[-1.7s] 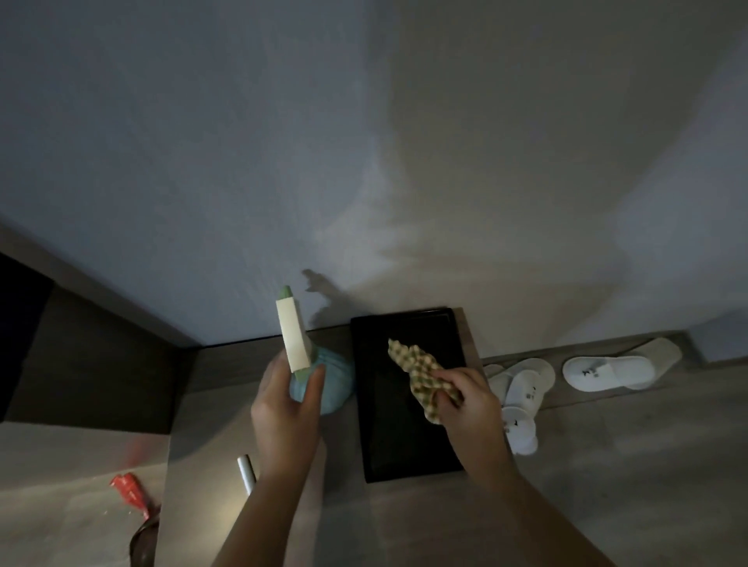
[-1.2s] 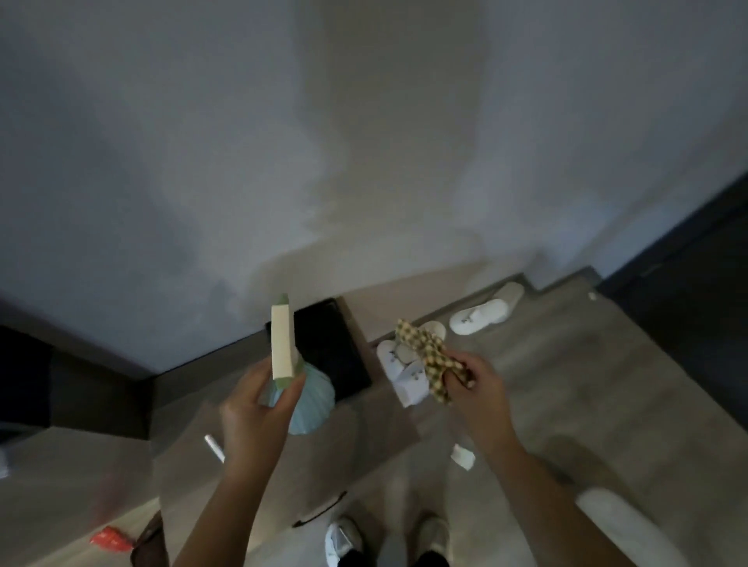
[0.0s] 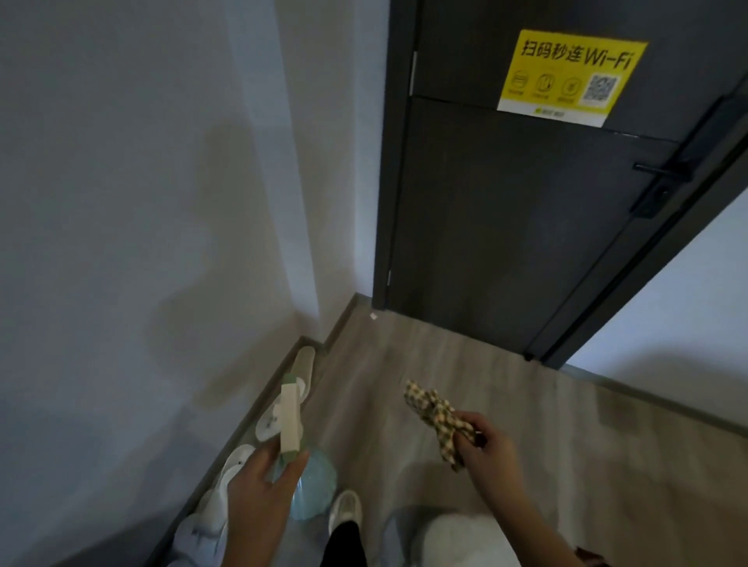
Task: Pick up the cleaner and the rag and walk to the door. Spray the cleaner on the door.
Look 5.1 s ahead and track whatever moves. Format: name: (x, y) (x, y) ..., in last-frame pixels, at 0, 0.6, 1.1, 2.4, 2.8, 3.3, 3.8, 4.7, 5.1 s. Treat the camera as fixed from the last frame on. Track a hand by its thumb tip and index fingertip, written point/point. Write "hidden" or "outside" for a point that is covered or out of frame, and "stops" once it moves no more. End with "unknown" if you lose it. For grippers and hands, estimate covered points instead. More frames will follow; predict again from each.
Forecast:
teal spray bottle: (304, 471) (362, 278) (411, 212) (453, 109) (480, 95) (517, 72) (520, 2) outside outside
checkered rag: (442, 421) (459, 281) (479, 198) (442, 88) (466, 74) (487, 147) (481, 77) outside outside
left hand: (315, 449)/(299, 435) (372, 274)/(364, 264) (414, 212)/(410, 205) (465, 99)/(464, 91) (489, 90)/(488, 80) (485, 99)/(487, 121) (484, 24)/(489, 40) outside outside
right hand: (456, 443)/(448, 420) (468, 294)/(465, 281) (488, 208)/(484, 194) (468, 94)/(478, 84) (481, 83)/(482, 79) (535, 32)/(522, 41) outside outside outside

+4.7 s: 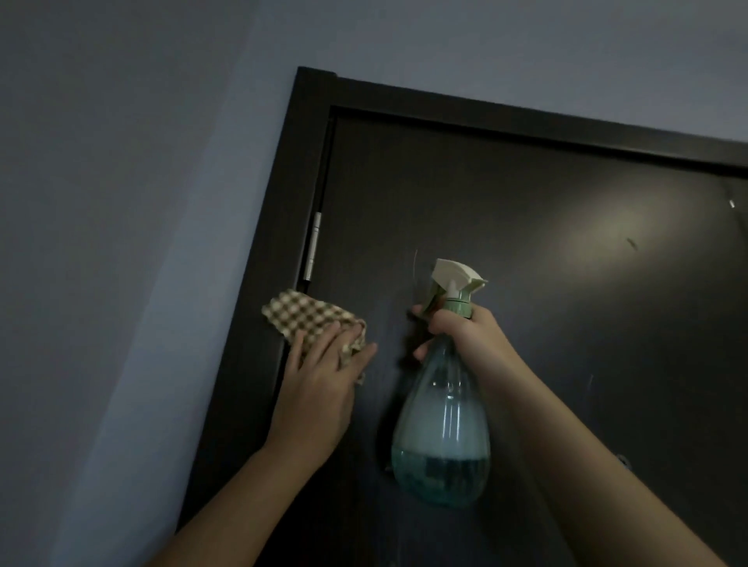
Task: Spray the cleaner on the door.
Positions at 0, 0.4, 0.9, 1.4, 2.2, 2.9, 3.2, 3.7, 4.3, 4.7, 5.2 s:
teal spray bottle: (444, 409) (445, 393) (445, 366) (482, 446) (670, 546) outside outside outside outside outside outside
checkered rag: (316, 324) (320, 320) (323, 323) (317, 340) (345, 463) (516, 410) (522, 417) (634, 385) (649, 375) (672, 409) (685, 463)
left hand: (339, 388)/(368, 348) (346, 376)/(366, 341) (340, 377)/(365, 345) (326, 388)/(358, 361) (429, 452)/(474, 402) (504, 435)/(522, 395) (510, 449)/(530, 394) (622, 421)/(645, 362) (634, 398)/(659, 357) (653, 436)/(682, 387) (667, 500)/(690, 437)
right hand: (429, 325)/(416, 312) (425, 314)/(414, 306) (415, 293)/(410, 286) (438, 360)/(424, 355) (609, 438)/(593, 430) (670, 491)/(648, 482) (681, 481)/(647, 468) outside outside outside outside

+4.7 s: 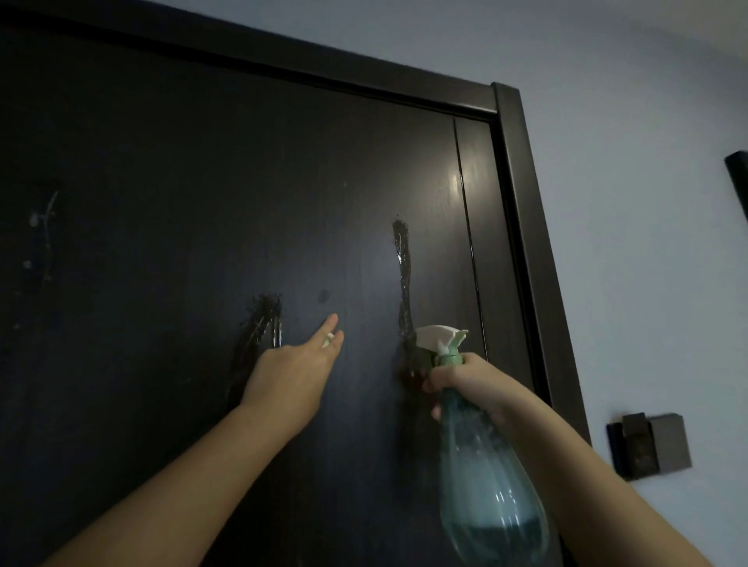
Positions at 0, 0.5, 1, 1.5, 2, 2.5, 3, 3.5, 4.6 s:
teal spray bottle: (482, 468) (475, 445) outside outside outside outside outside outside outside
checkered rag: (328, 340) (335, 388) (323, 451) outside outside outside outside outside outside
left hand: (305, 368)/(343, 319) (310, 423)/(345, 364) (293, 491)/(338, 426) outside/(320, 545) outside/(323, 552) outside outside outside outside
right hand: (431, 391)/(427, 383) (436, 366)/(419, 355) (451, 488)/(434, 471) outside/(420, 559) outside/(423, 552) outside outside outside outside

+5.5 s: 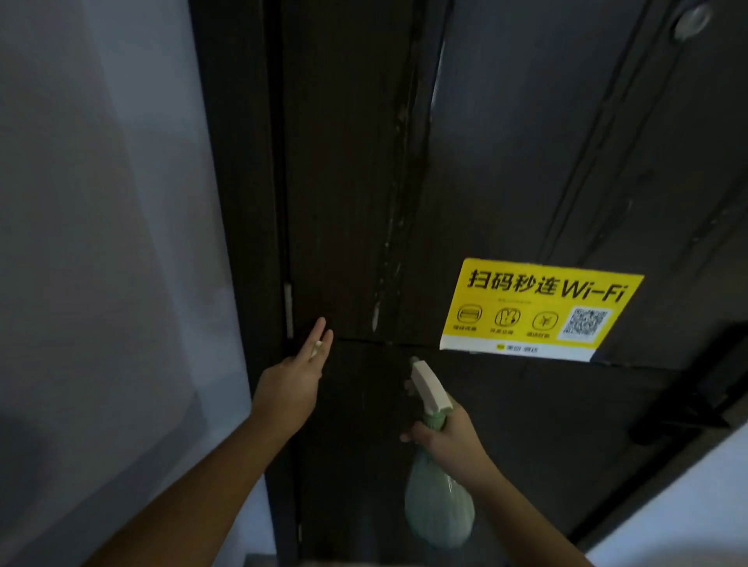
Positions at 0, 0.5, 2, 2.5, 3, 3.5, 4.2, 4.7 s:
teal spray bottle: (438, 474) (411, 488) outside outside outside outside outside outside
checkered rag: (316, 348) (311, 430) (331, 465) (394, 473) (434, 456) (434, 464) (412, 501) (340, 521)
left hand: (302, 384)/(325, 336) (308, 464)/(322, 411) (324, 482)/(339, 451) (394, 477)/(429, 453) (429, 464)/(469, 440) (431, 469)/(468, 446) (396, 518)/(423, 490) (335, 546)/(346, 509)
right hand: (411, 438)/(410, 387) (378, 460)/(374, 420) (387, 514)/(386, 496) (456, 520)/(454, 512) (539, 498)/(541, 493) (513, 541)/(512, 541) outside/(481, 562) (396, 566)/(392, 539)

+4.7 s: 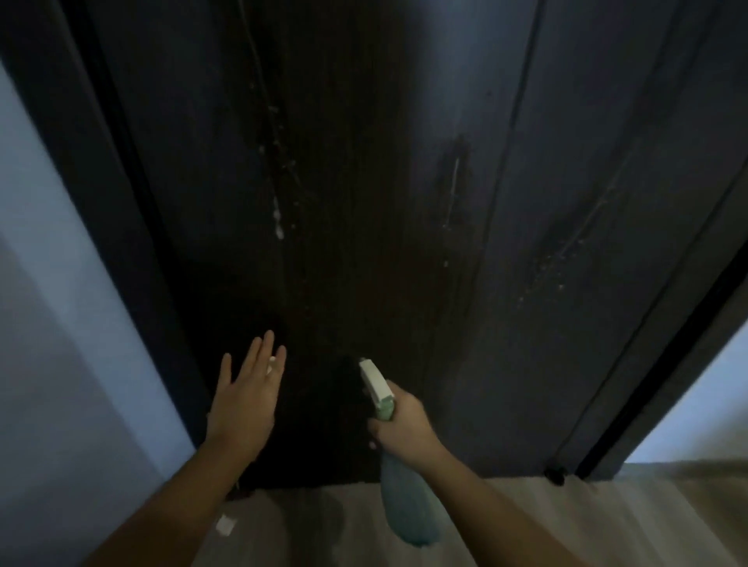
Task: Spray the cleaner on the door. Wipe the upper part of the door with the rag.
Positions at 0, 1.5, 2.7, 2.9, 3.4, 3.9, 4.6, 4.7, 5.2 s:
teal spray bottle: (401, 474) (349, 477) outside outside outside outside hidden hidden hidden
checkered rag: (270, 366) (213, 503) outside outside outside (185, 553) (250, 170) outside hidden
left hand: (267, 408)/(278, 341) (219, 438)/(235, 409) outside outside outside (146, 519)/(145, 499) (200, 153)/(218, 157) (208, 31)/(218, 12) unknown
right hand: (373, 426)/(364, 387) (328, 416)/(327, 376) outside outside outside (211, 534)/(212, 529) (296, 85)/(310, 108) outside unknown

